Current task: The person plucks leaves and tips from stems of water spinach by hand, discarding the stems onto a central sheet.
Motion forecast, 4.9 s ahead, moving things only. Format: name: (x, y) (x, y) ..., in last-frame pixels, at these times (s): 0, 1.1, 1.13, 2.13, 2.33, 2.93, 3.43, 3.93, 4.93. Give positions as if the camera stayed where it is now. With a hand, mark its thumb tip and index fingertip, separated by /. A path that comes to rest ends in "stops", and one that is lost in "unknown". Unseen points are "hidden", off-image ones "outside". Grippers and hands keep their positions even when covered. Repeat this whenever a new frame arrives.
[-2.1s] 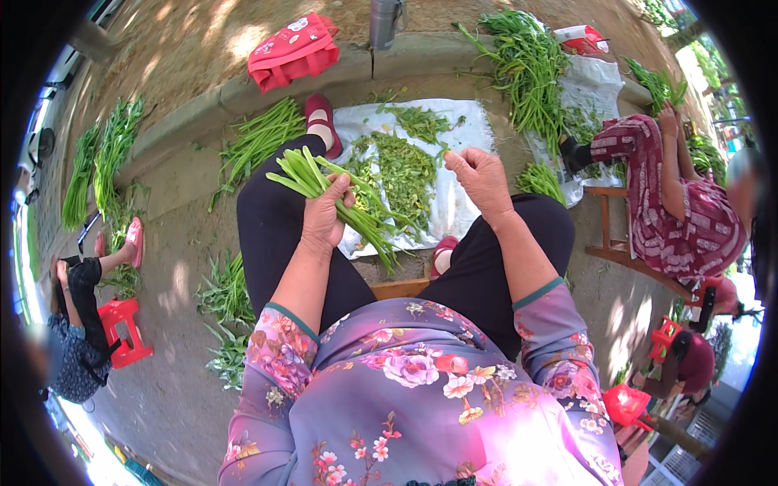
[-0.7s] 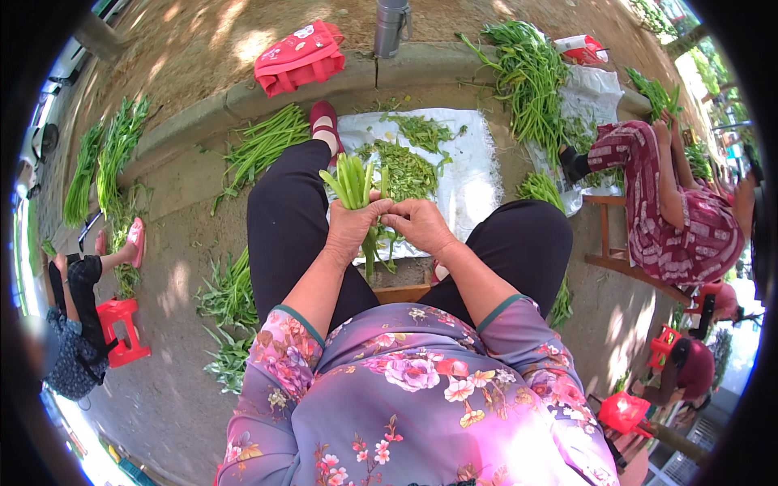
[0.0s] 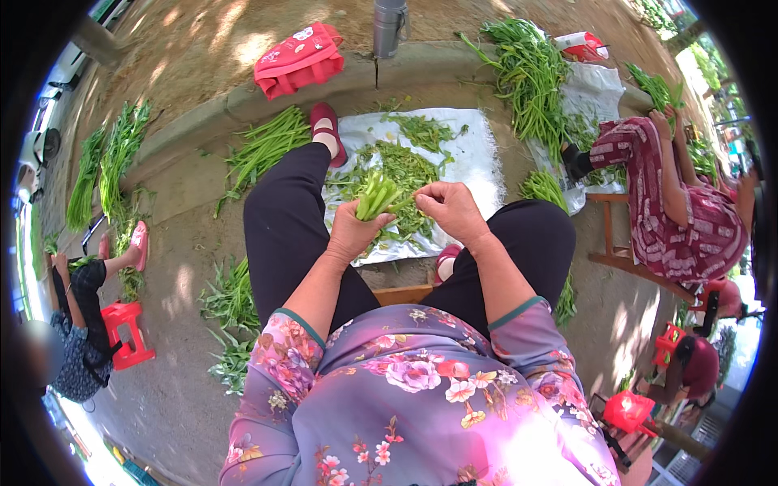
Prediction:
bunch of water spinach stems: (371, 204) (362, 207) (362, 208) (354, 203) (360, 206) (371, 213) (372, 210) (370, 212) (374, 191)
left hand: (394, 218)/(388, 207) (389, 221)/(384, 211) (388, 221)/(384, 211) (381, 213)/(381, 211) (384, 218)/(383, 216) (391, 233)/(387, 228) (392, 237)/(388, 228) (391, 231)/(387, 224) (389, 204)/(385, 199)
right hand: (420, 200)/(418, 199) (416, 210)/(417, 212) (416, 210)/(417, 213) (448, 189)/(442, 183) (431, 200)/(425, 192) (422, 228)/(422, 225) (423, 230)/(424, 225) (436, 200)/(439, 201) (450, 220)/(441, 221)

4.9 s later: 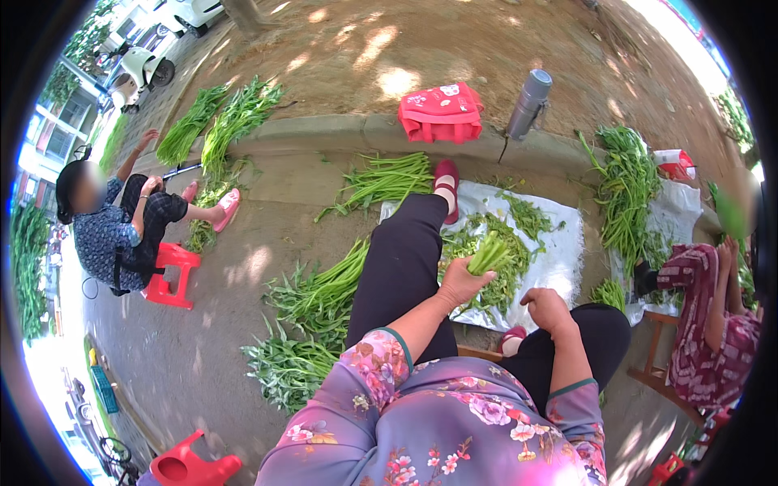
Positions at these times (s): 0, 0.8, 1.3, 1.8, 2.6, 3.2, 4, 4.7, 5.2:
bunch of water spinach stems: (484, 259) (493, 260) (468, 260) (484, 263) (495, 271) (496, 275) (495, 279) stops
left hand: (493, 274)/(490, 269) (496, 278)/(493, 269) (490, 276)/(487, 270) (495, 282)/(493, 277) (494, 287)/(494, 278) (498, 293)/(496, 282) (498, 302)/(500, 298) (494, 320)/(497, 312) (497, 309)/(497, 304)
right hand: (535, 303)/(526, 302) (488, 334)/(493, 334) (510, 276)/(504, 273) (515, 274)/(512, 275) (520, 275)/(516, 279) (513, 284)/(511, 288) (517, 295)/(518, 296) (515, 314)/(516, 315) (515, 306)/(516, 310)

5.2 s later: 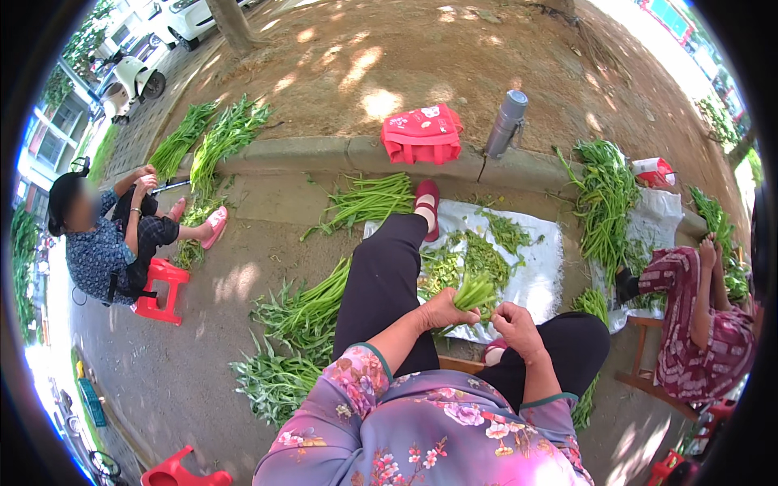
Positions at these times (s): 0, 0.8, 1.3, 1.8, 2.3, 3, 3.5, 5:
bunch of water spinach stems: (470, 296) (487, 294) (481, 291) (467, 282) (452, 283) (458, 284) (462, 287) (450, 283)
left hand: (477, 321)/(477, 316) (487, 316)/(486, 308) (484, 315)/(483, 307) (481, 303)/(480, 294) (473, 292)/(472, 288) (476, 301)/(471, 297) (476, 311)/(473, 304) (469, 302)/(467, 298)
right hand: (494, 317)/(495, 321) (504, 313)/(503, 318) (530, 319)/(529, 332) (527, 317)/(527, 281) (467, 316)/(472, 316) (489, 304)/(491, 302) (498, 299)/(495, 296) (557, 287)/(558, 285)

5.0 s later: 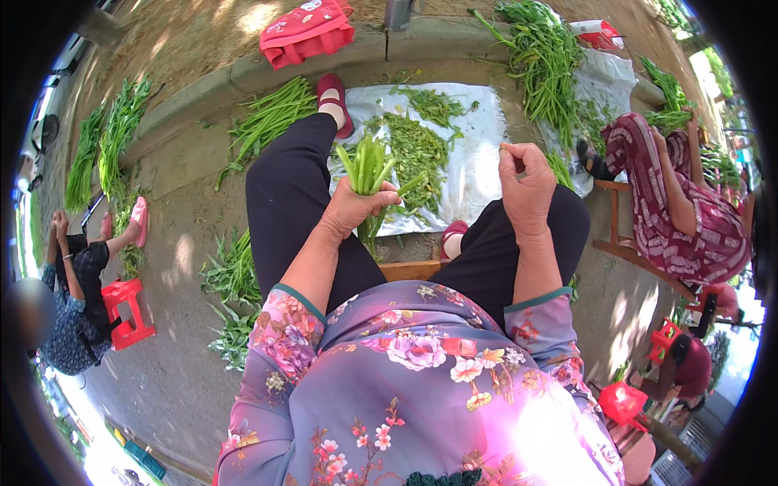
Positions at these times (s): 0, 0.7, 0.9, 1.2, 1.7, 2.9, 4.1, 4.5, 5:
bunch of water spinach stems: (367, 180) (388, 184) (403, 190) (415, 198) (413, 202) (385, 168) (401, 177) (409, 178) (395, 177)
left hand: (396, 195)/(394, 192) (404, 212)/(403, 206) (410, 219)/(410, 209) (415, 229)/(418, 221) (413, 233)/(416, 224) (401, 193)/(399, 188) stops
right hand: (504, 155)/(505, 153) (442, 202)/(440, 196) (447, 213)/(448, 210) (451, 223)/(448, 219) (448, 237)/(450, 235) (463, 161)/(458, 164) (426, 182)/(427, 184) (438, 175)/(438, 177) (445, 172)/(446, 173)

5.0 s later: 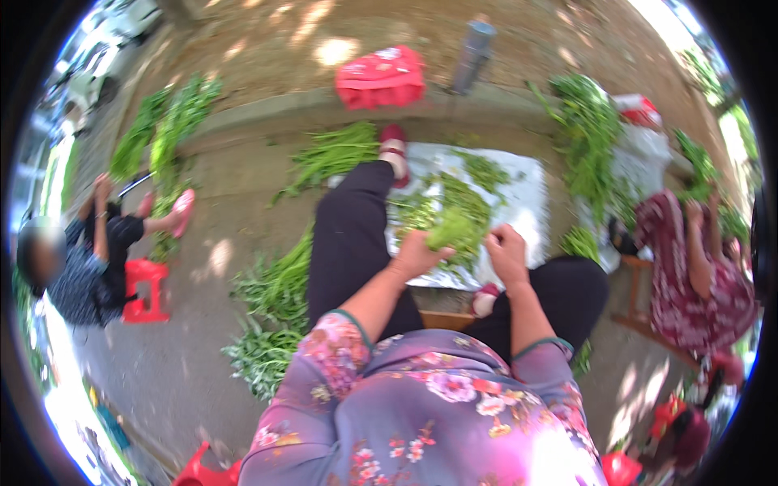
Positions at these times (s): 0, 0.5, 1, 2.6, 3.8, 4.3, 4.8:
bunch of water spinach stems: (447, 233) (439, 235) (436, 230) (430, 223) (459, 233) (455, 244) (419, 241)
left hand: (451, 253)/(446, 246) (458, 256)/(456, 255) (457, 238)/(456, 240) (450, 244)/(442, 237) (457, 252)/(452, 240) (458, 261)/(456, 247) (440, 264)/(438, 251)
right hand: (492, 236)/(492, 237) (480, 235)/(481, 237) (479, 223)/(481, 226) (512, 199)/(514, 178) (484, 251)/(480, 256) (485, 267)/(488, 273) (507, 281)/(506, 287)

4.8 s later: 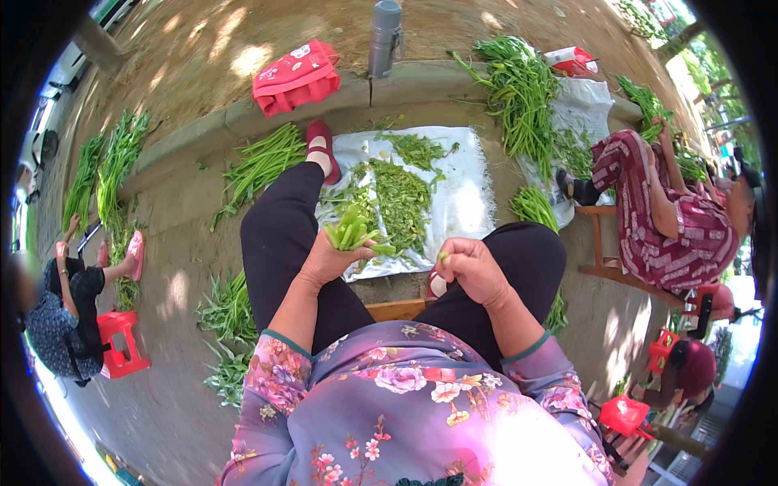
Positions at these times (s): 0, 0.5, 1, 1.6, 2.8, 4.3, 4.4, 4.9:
bunch of water spinach stems: (348, 236) (355, 233) (355, 230) (382, 244) (396, 242) (375, 237) stops
left hand: (374, 254)/(370, 241) (381, 255)/(377, 242) (385, 246)/(381, 238) (391, 272)/(393, 262) (397, 268)/(394, 256) (387, 254)/(385, 243) stops
right hand: (444, 259)/(444, 265) (443, 239)/(438, 247) (418, 224)/(409, 225) (424, 272)/(419, 267) (425, 257)/(430, 257) (413, 251)/(411, 251) (413, 253)/(411, 253) (418, 247)/(420, 249)

